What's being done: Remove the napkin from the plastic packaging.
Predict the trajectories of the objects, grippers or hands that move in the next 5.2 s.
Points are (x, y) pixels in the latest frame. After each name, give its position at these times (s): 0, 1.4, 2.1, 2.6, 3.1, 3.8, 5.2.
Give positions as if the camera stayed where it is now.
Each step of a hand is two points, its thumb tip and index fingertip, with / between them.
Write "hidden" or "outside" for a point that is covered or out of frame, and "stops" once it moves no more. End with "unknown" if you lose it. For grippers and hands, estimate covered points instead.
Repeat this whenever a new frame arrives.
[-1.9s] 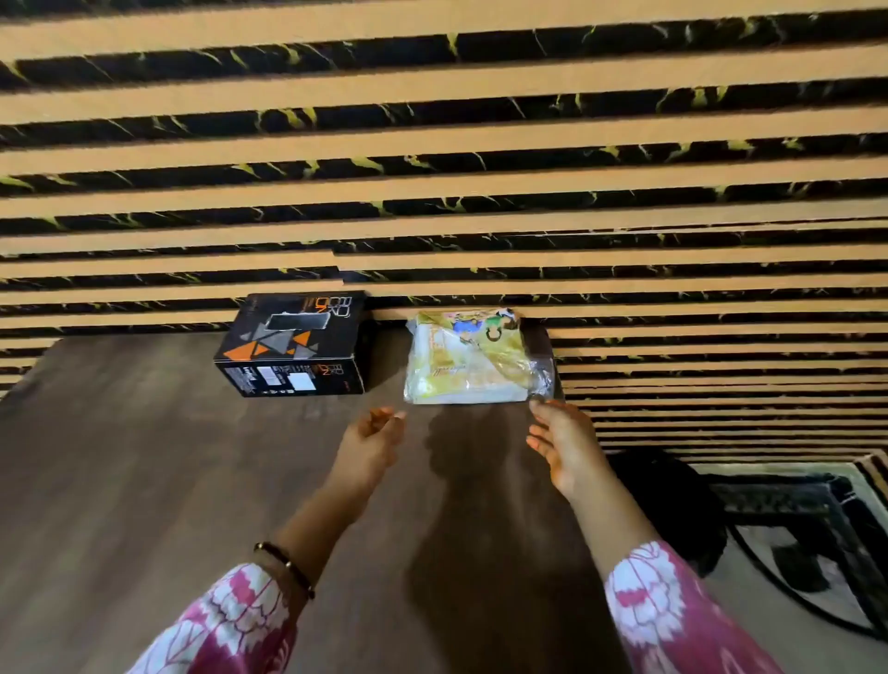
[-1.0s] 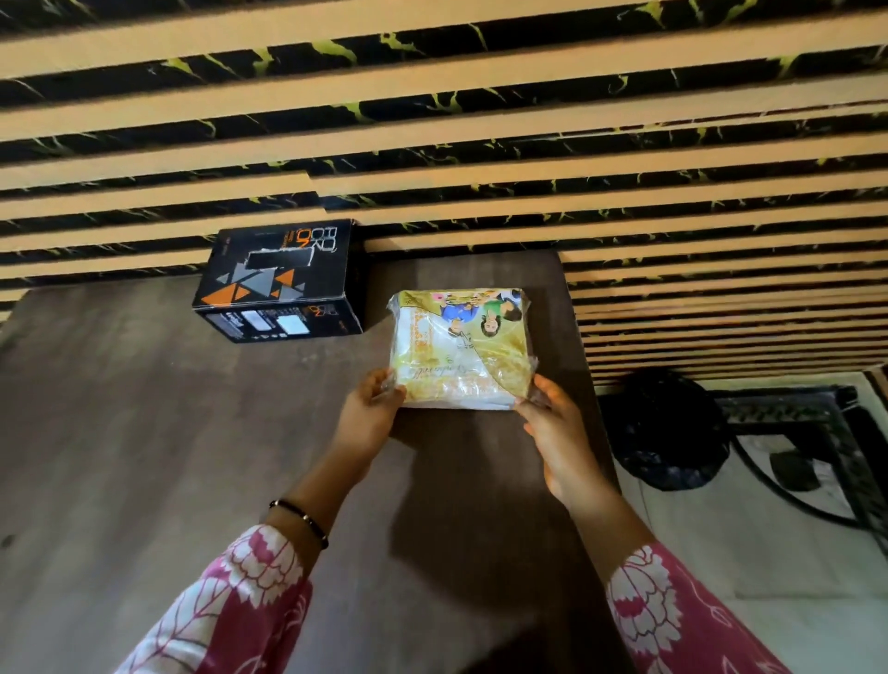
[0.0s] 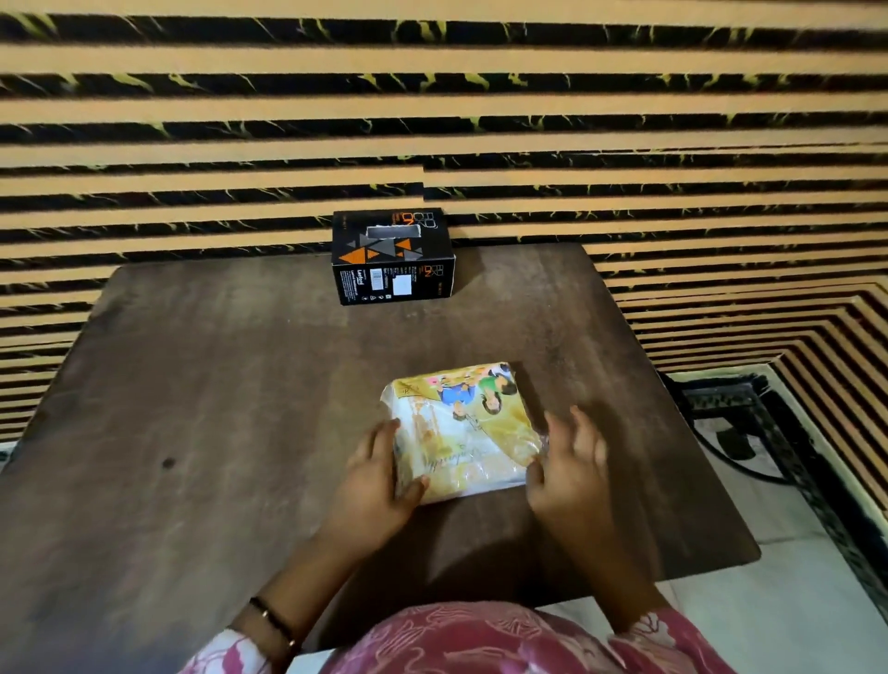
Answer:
clear and yellow printed plastic packaging: (462, 431) (463, 432) (467, 429) (456, 420) (455, 422) (448, 457) (434, 456)
white napkin stack with orange border: (455, 442) (475, 439) (478, 436) (475, 436) (485, 456) stops
left hand: (428, 477)/(403, 423) (492, 476)/(447, 392) (440, 414)/(423, 371) (439, 422)/(405, 390) (464, 460)/(436, 392) (440, 468)/(428, 433) (472, 469)/(451, 419)
right hand: (533, 461)/(549, 416) (481, 403)/(480, 409) (505, 474)/(509, 495) (537, 447)/(526, 442) (529, 444)/(522, 436) (495, 454)/(493, 437) (482, 453)/(483, 417)

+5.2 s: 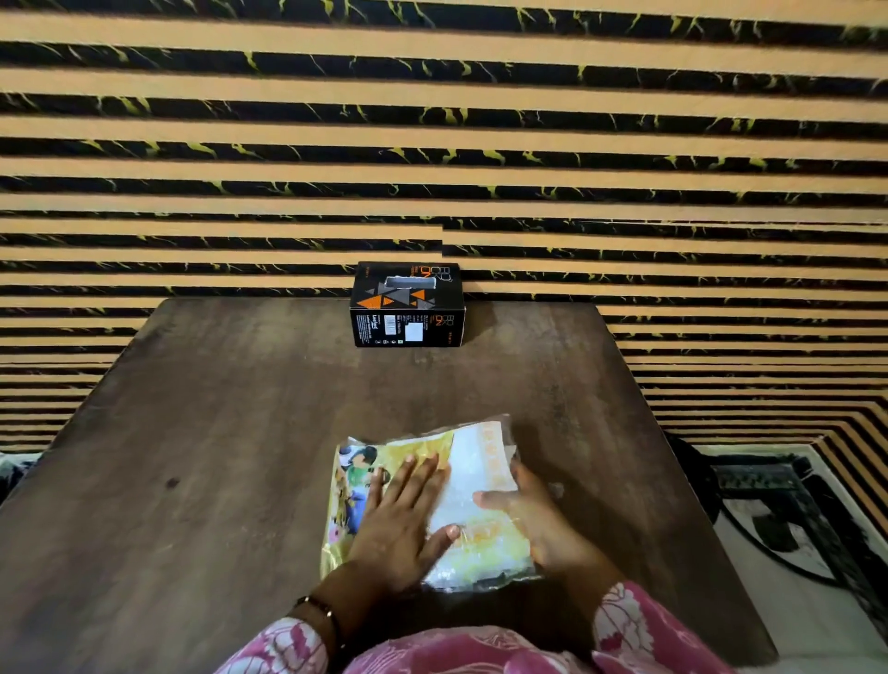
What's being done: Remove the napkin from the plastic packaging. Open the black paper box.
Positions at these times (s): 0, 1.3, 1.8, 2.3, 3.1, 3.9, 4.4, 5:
clear and yellow printed plastic packaging: (419, 500) (371, 500) (369, 488) (363, 488) (201, 481) (142, 497) stops
white napkin stack with orange border: (472, 503) (564, 492) (578, 472) (582, 466) (582, 466) (597, 480) (600, 463) (600, 460)
left hand: (457, 520)/(443, 466) (435, 519)/(415, 461) (465, 508)/(442, 455) (444, 532)/(426, 471) (190, 543)/(180, 500) (330, 479)/(324, 448) (436, 468)/(430, 427) (374, 326)/(351, 288)
right hand: (471, 503)/(477, 467) (586, 492)/(580, 482) (593, 480)/(597, 471) (493, 507)/(478, 498) (285, 508)/(264, 478) (487, 468)/(523, 415) (516, 439)/(573, 411) (443, 319)/(467, 294)

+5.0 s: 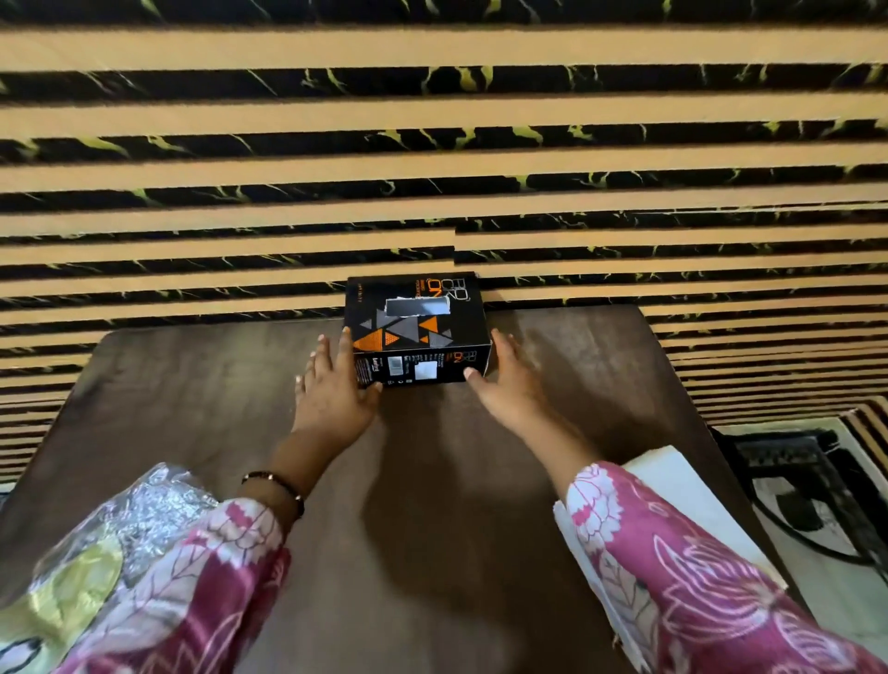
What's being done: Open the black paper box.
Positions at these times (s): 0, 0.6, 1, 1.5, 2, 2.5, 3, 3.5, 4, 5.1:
black paper box with orange triangles: (416, 328) (428, 426) (413, 532) (412, 590) (372, 618) (369, 614) (367, 614) (368, 608) (367, 611) (353, 585)
left hand: (378, 380)/(343, 329) (368, 497)/(339, 441) (308, 652)/(289, 584) (382, 592)/(359, 514) (429, 632)/(391, 527) (428, 627)/(390, 523) (427, 622)/(389, 522) (426, 620)/(390, 523) (427, 617)/(390, 521) outside/(443, 544)
right hand: (467, 366)/(495, 325) (487, 486)/(492, 454) (520, 610)/(520, 553) (531, 586)/(516, 580) (485, 618)/(483, 606) (479, 609)/(484, 603) (480, 605)/(483, 596) (547, 586)/(537, 558) (530, 636)/(499, 623) (480, 546)/(472, 508)

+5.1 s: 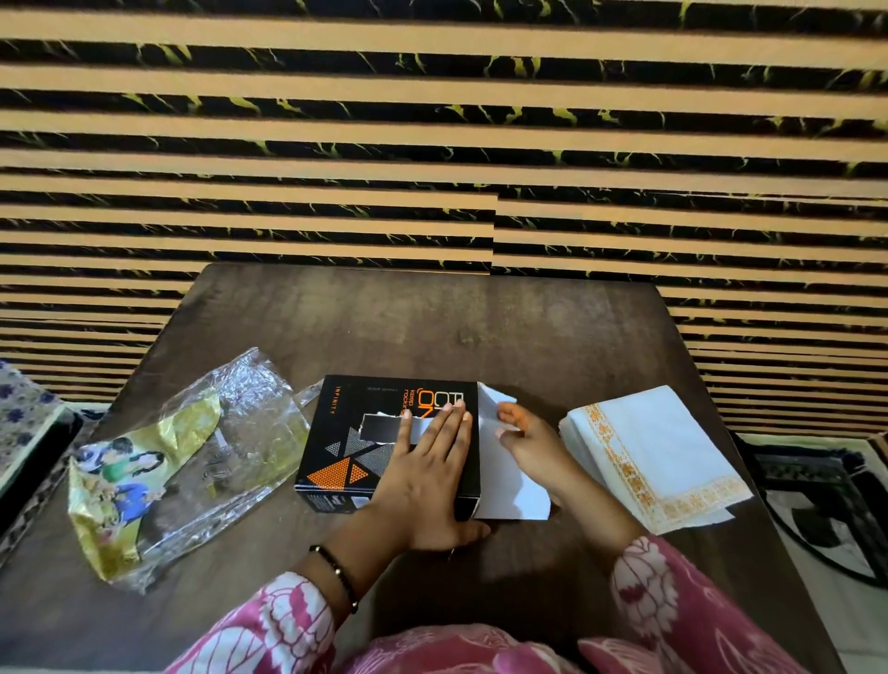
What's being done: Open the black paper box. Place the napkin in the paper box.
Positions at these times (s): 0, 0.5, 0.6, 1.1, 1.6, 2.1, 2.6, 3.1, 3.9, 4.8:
white napkin stack with orange border: (655, 459) (655, 459) (655, 459) (655, 459) (655, 466) (644, 491) (651, 503) (718, 496) (697, 491) (686, 473)
left hand: (496, 520)/(468, 406) (499, 519)/(470, 406) (499, 518)/(471, 405) (510, 511)/(471, 406) (600, 458)/(580, 412) (602, 484)/(582, 469) (609, 502)/(588, 477) (678, 486)/(654, 449) (661, 476)/(655, 435) (629, 439)/(627, 410)
right hand: (495, 427)/(491, 405) (479, 362)/(448, 389) (487, 376)/(469, 395) (489, 466)/(516, 425) (672, 415)/(669, 397) (679, 501)/(691, 492) (675, 498)/(669, 486) (762, 517)/(731, 468) (779, 468)/(717, 454) (723, 498)/(676, 453)

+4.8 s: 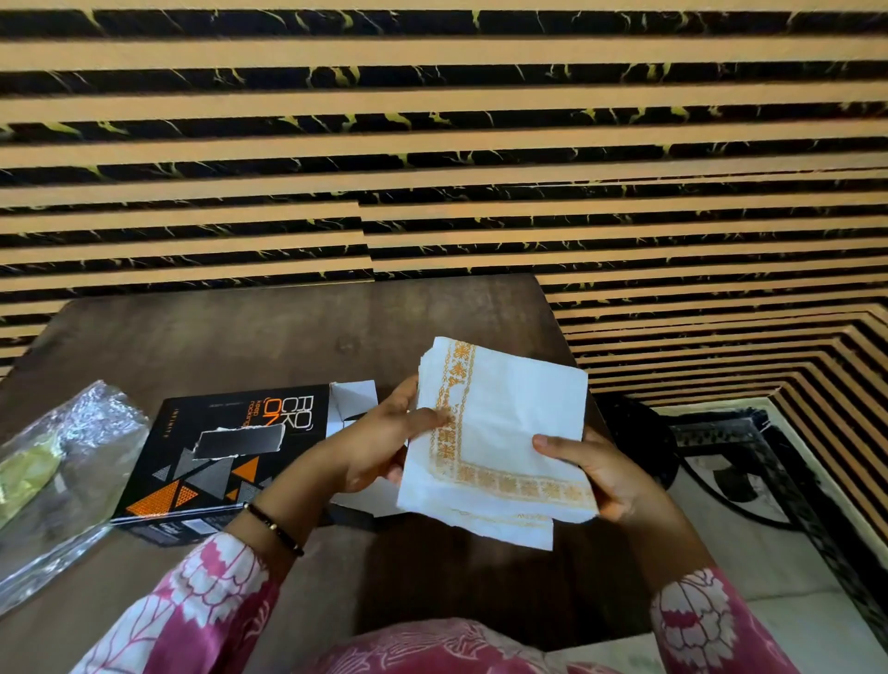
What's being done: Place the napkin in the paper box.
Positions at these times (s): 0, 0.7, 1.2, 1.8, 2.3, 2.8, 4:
white napkin stack with orange border: (499, 438) (466, 428) (460, 431) (454, 432) (407, 451) (398, 439) (391, 449)
left hand: (450, 414)/(454, 387) (407, 417)/(413, 382) (417, 401)/(412, 359) (403, 416)/(409, 382) (301, 433)/(291, 394) stops
right hand: (528, 455)/(512, 422) (512, 455)/(487, 420) (490, 433)/(489, 395) (488, 439)/(476, 423) (434, 461)/(426, 444) (433, 439)/(425, 426) (427, 447)/(421, 418)

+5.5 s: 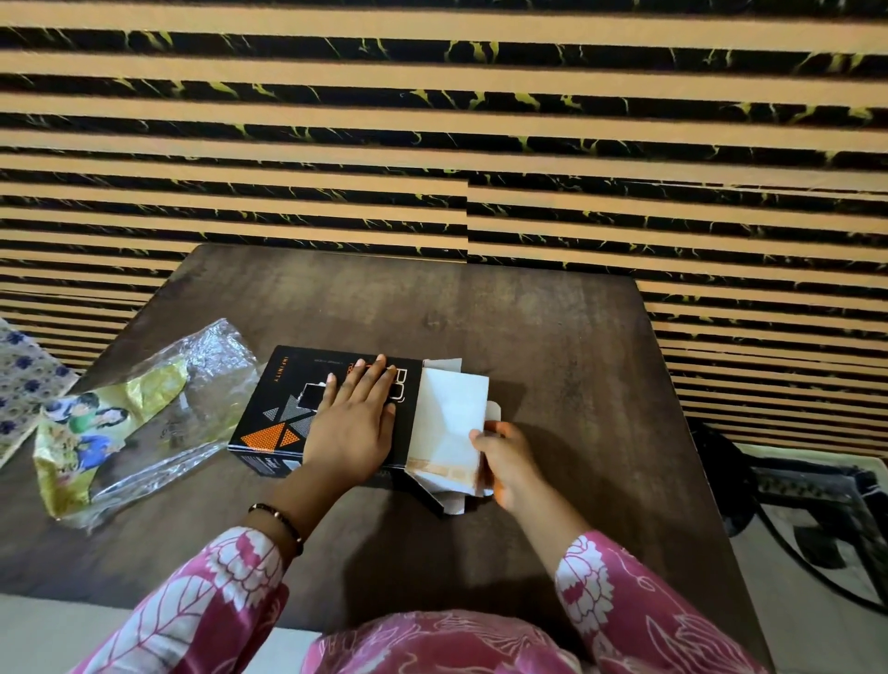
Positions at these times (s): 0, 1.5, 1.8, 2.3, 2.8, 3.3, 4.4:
black paper box with orange triangles: (327, 414) (298, 398) (306, 400) (297, 399) (300, 398) (304, 401) (291, 385)
left hand: (392, 401)/(388, 363) (392, 403)/(394, 360) (389, 399)/(393, 357) (397, 405)/(392, 354) (409, 443)/(392, 357) (407, 437)/(395, 357) (408, 398)/(414, 346)
right hand: (470, 433)/(475, 422) (431, 418)/(416, 425) (431, 498)/(447, 479) (444, 496)/(432, 492) (412, 452)/(408, 427) (447, 375)/(439, 364) (460, 418)/(477, 387)

